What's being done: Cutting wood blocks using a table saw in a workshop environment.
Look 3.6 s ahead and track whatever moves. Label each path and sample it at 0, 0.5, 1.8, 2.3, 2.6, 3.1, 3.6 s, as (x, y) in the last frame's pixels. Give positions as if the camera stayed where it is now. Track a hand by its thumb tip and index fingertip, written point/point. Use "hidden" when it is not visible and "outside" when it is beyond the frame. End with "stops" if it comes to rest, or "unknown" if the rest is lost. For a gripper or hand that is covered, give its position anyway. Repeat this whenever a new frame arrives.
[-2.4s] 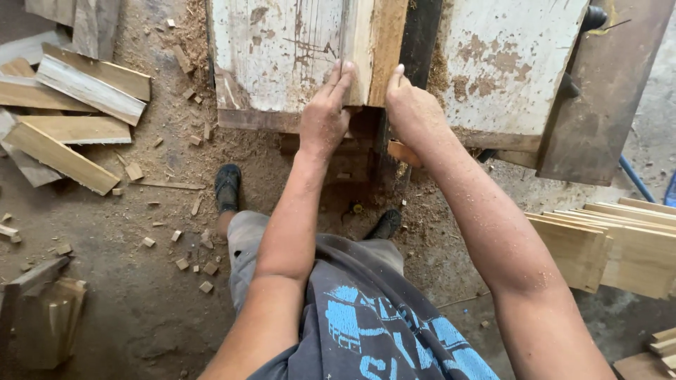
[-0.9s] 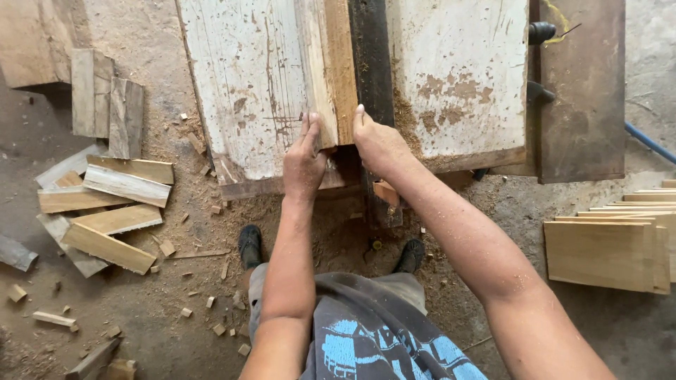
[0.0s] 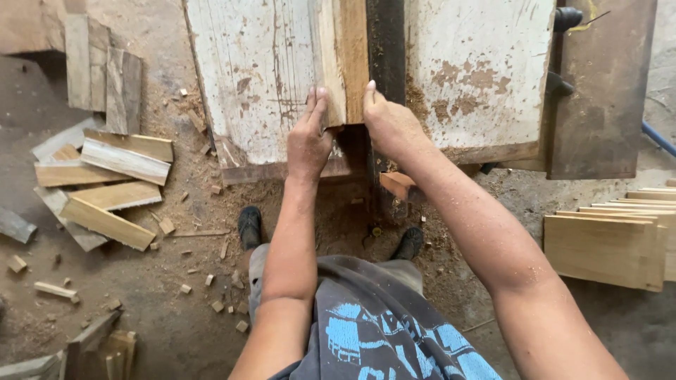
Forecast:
thick wood block: (341, 58) (342, 63) (343, 62) (342, 44) (341, 44) (342, 45) (343, 30)
left hand: (327, 124)/(323, 88) (317, 120)/(323, 82) (331, 110)/(323, 74) (320, 104)/(325, 68) (322, 99)/(326, 66) (331, 90)/(324, 59) (327, 67)/(323, 37)
right hand: (382, 118)/(372, 80) (380, 115)/(374, 74) (371, 110)/(374, 66) (372, 105)/(374, 61) (370, 100)/(372, 55) (370, 92)/(369, 51) (371, 73)/(370, 28)

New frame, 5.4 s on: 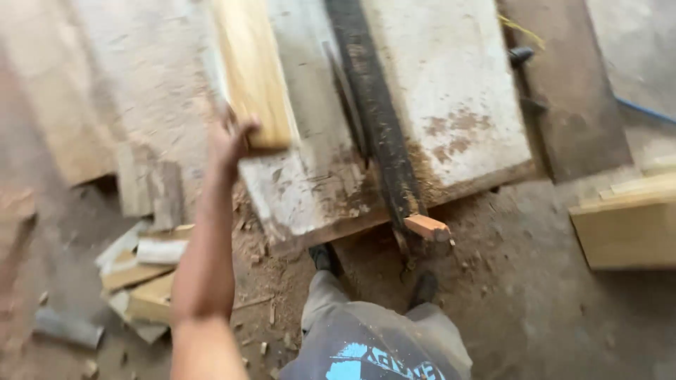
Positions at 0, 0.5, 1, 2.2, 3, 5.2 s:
thick wood block: (251, 69) (294, 343) (353, 272) (335, 226) (339, 186) (261, 195)
left hand: (258, 120)/(242, 100) (266, 357)/(254, 328) (346, 335)/(322, 290) (342, 273)/(321, 251) (353, 274)/(339, 240) (257, 267)/(251, 245)
right hand: (479, 375)/(475, 354) (334, 323)/(322, 302) (360, 311)/(360, 273) (381, 304)/(375, 275) (377, 253)/(373, 227) unknown

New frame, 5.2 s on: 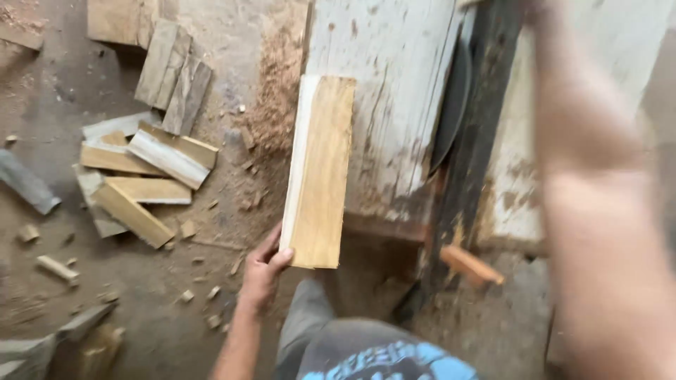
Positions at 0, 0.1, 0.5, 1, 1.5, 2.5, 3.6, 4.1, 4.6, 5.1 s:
thick wood block: (320, 172) (318, 178) (324, 199) (328, 173) (338, 168) (394, 303) (402, 264) (404, 261) stops
thin yellow wood offcut: hidden hidden (374, 182) (255, 295) (136, 211) stops
left hand: (295, 251)/(287, 221) (289, 258)/(283, 232) (312, 274)/(297, 242) (282, 351)/(282, 338) (244, 281)/(210, 255) (361, 310)/(393, 286) (391, 281)/(374, 256) (393, 278)/(374, 252) (397, 283)/(375, 255) (401, 281)/(380, 255)

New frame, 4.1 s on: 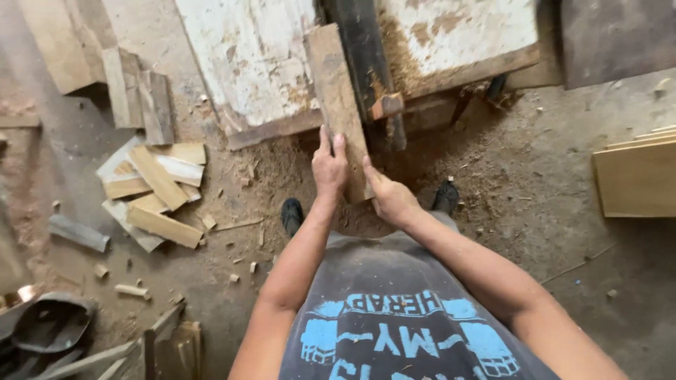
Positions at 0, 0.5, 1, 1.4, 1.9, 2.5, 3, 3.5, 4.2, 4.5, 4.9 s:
thick wood block: (338, 112) (333, 109) (336, 105) (337, 102) (339, 93) (340, 84) (335, 77) (335, 83) (333, 73) (335, 69) (333, 67)
left hand: (340, 135)/(322, 124) (338, 134)/(318, 123) (340, 131)/(320, 119) (339, 127)/(319, 117) (341, 118)/(322, 108) (361, 183)/(336, 138) (358, 176)/(330, 132) (353, 178)/(330, 137) (357, 171)/(328, 125) stops
right hand: (378, 195)/(367, 156) (378, 192)/(366, 154) (380, 187)/(370, 149) (381, 184)/(369, 145) (384, 178)/(370, 141) (383, 166)/(370, 126) (379, 168)/(373, 131) (377, 172)/(375, 136) (379, 159)/(373, 127) stops

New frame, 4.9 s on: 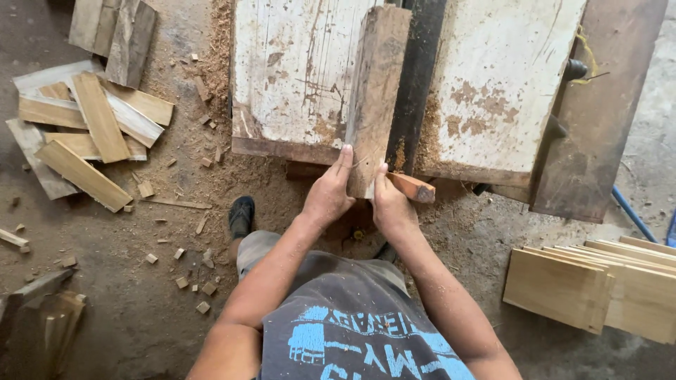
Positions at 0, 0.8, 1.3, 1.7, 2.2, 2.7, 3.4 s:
thick wood block: (377, 100) (380, 96) (382, 91) (394, 96) (380, 100) (382, 106) (376, 98)
left hand: (352, 197)/(345, 144) (349, 189)/(349, 141) (354, 189)/(348, 138) (374, 189)/(363, 147) (352, 178)/(352, 156) (356, 182)/(353, 154) (361, 181)/(356, 153)
right hand: (378, 195)/(385, 165) (381, 196)/(389, 162) (383, 190)/(391, 159) (392, 183)/(407, 150) (388, 181)/(399, 148) (395, 179)/(399, 148) (391, 177)/(397, 142)

